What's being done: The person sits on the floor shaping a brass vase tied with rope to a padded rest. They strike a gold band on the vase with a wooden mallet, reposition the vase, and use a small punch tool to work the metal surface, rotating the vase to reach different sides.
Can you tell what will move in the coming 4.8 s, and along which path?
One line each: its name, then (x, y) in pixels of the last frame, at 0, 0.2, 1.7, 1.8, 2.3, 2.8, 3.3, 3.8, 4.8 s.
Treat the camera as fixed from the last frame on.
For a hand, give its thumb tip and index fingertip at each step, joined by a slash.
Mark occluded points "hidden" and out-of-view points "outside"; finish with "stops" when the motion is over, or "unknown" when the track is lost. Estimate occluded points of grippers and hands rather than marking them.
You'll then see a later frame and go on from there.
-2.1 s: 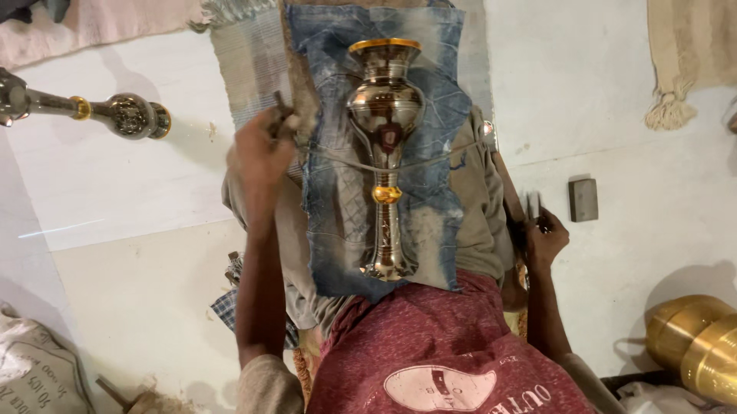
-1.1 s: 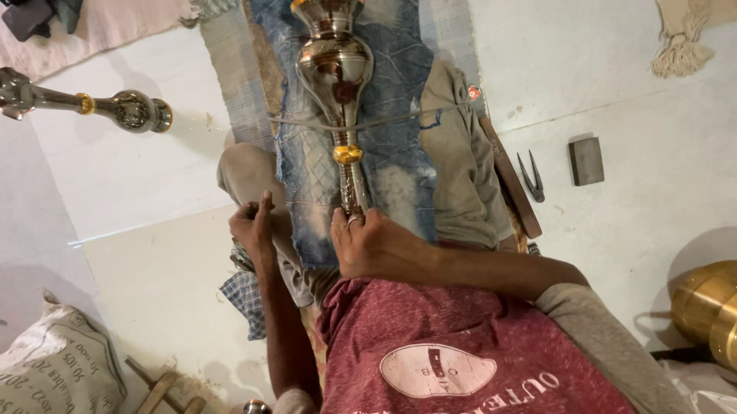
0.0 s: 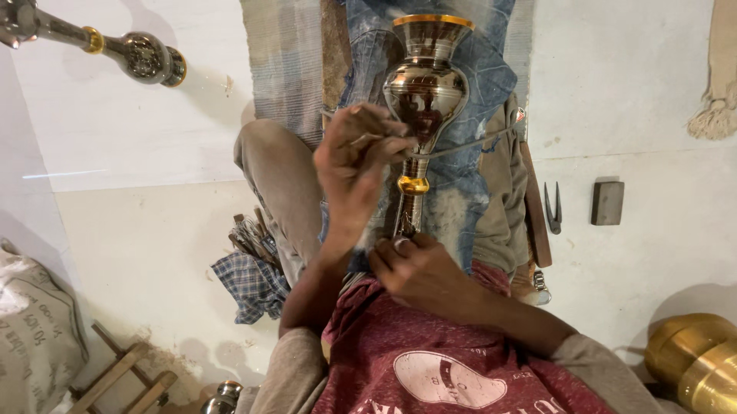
wooden mallet stick: (536, 207) (536, 207) (506, 187) (542, 170) (527, 146) (545, 162) (498, 197) (501, 205) (533, 158)
small metal punch: (378, 136) (407, 117) hidden hidden (399, 144) (448, 123) (461, 138) (463, 147) (420, 126)
left hand: (393, 142)/(385, 119) (419, 125)/(416, 96) (403, 146)/(397, 125) (401, 147)/(402, 129) (399, 152)/(410, 131) (413, 146)/(447, 116) (434, 137)/(456, 127) (437, 133)/(463, 137) (397, 138)/(428, 108)
right hand: (401, 271)/(386, 260) (473, 242)/(468, 259) (531, 208)/(525, 182) (554, 170)/(518, 154) (556, 177)/(557, 136) (542, 193)/(553, 165) (490, 241)/(513, 196) (499, 231)/(524, 206) (539, 206)/(559, 143)

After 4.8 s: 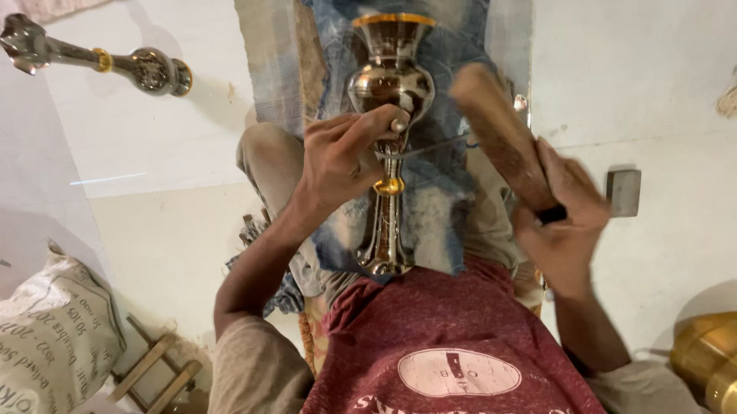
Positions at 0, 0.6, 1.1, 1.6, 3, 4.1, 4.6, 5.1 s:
wooden mallet stick: (514, 152) (522, 182) (546, 202) (514, 114) (490, 132) (494, 151) (463, 177) (473, 150)
small metal punch: (395, 125) (442, 144) (448, 145) (396, 133) hidden (387, 135) (391, 132) (395, 128)
left hand: (376, 138)/(399, 108) (421, 131)/(445, 132) (424, 133)/(443, 133) (396, 146)/(394, 117) (385, 164)/(378, 138) (375, 126)/(383, 112) (398, 140)/(388, 128) (387, 142)/(394, 131)
right hand: (524, 202)/(537, 136) (504, 227)/(535, 180) (541, 207)/(558, 189) (569, 162)/(497, 94) (530, 171)/(469, 115) (490, 209)/(520, 154) (519, 190)/(493, 163) (519, 193)/(523, 143)

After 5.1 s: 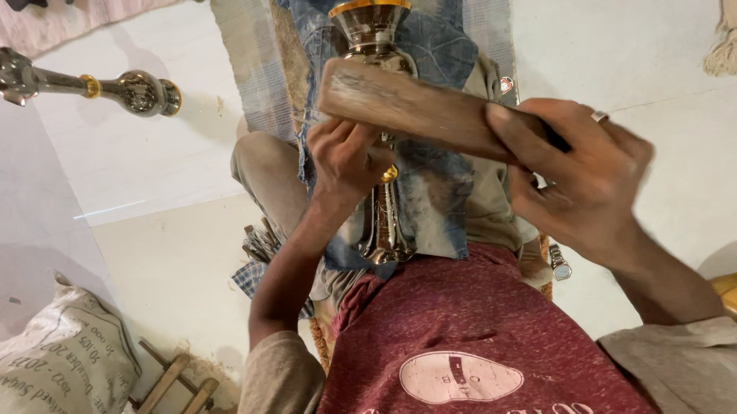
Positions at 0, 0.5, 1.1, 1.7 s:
wooden mallet stick: (461, 124) (483, 127) (474, 166) (512, 192)
small metal punch: (382, 115) (385, 112) (429, 120) (439, 131)
left hand: (376, 131)/(382, 118) (374, 121)/(406, 89) (396, 100)/(432, 101) (415, 121)/(439, 117)
right hand: (511, 162)/(509, 110) (522, 168)/(530, 113) (478, 217)/(490, 168) (497, 204)/(511, 189)

